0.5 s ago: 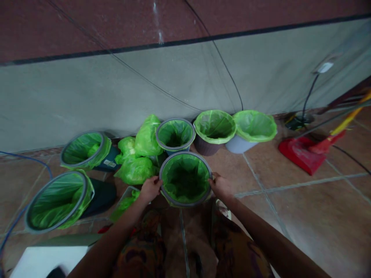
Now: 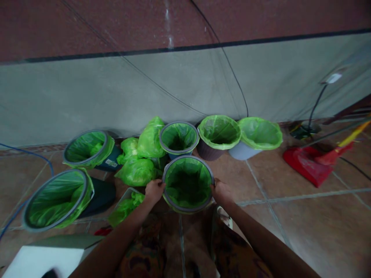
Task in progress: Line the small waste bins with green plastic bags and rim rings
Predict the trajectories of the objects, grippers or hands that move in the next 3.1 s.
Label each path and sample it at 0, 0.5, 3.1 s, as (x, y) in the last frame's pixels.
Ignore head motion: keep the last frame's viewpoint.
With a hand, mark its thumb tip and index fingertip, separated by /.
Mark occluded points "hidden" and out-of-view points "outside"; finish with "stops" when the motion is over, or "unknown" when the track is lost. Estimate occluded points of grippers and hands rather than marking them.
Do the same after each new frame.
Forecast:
green plastic bin liner: (188, 183) (188, 183) (214, 200)
right hand: (211, 185)/(212, 183) (214, 185)/(218, 192) (193, 176)/(197, 168)

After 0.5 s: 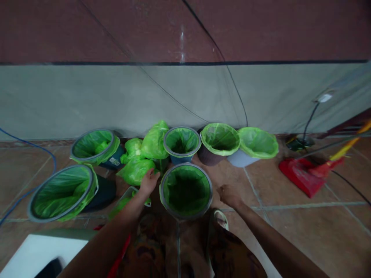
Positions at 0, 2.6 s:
green plastic bin liner: (186, 190) (214, 205)
right hand: (214, 191)/(217, 197) (195, 180)/(199, 173)

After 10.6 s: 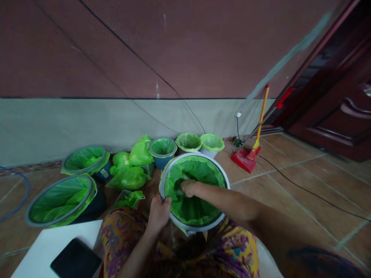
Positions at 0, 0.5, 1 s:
dark teal waste bin: (195, 196) (183, 188) (176, 183)
green plastic bin liner: (195, 188) (183, 183) (176, 180)
gray plastic rim ring: (195, 192) (183, 185) (176, 181)

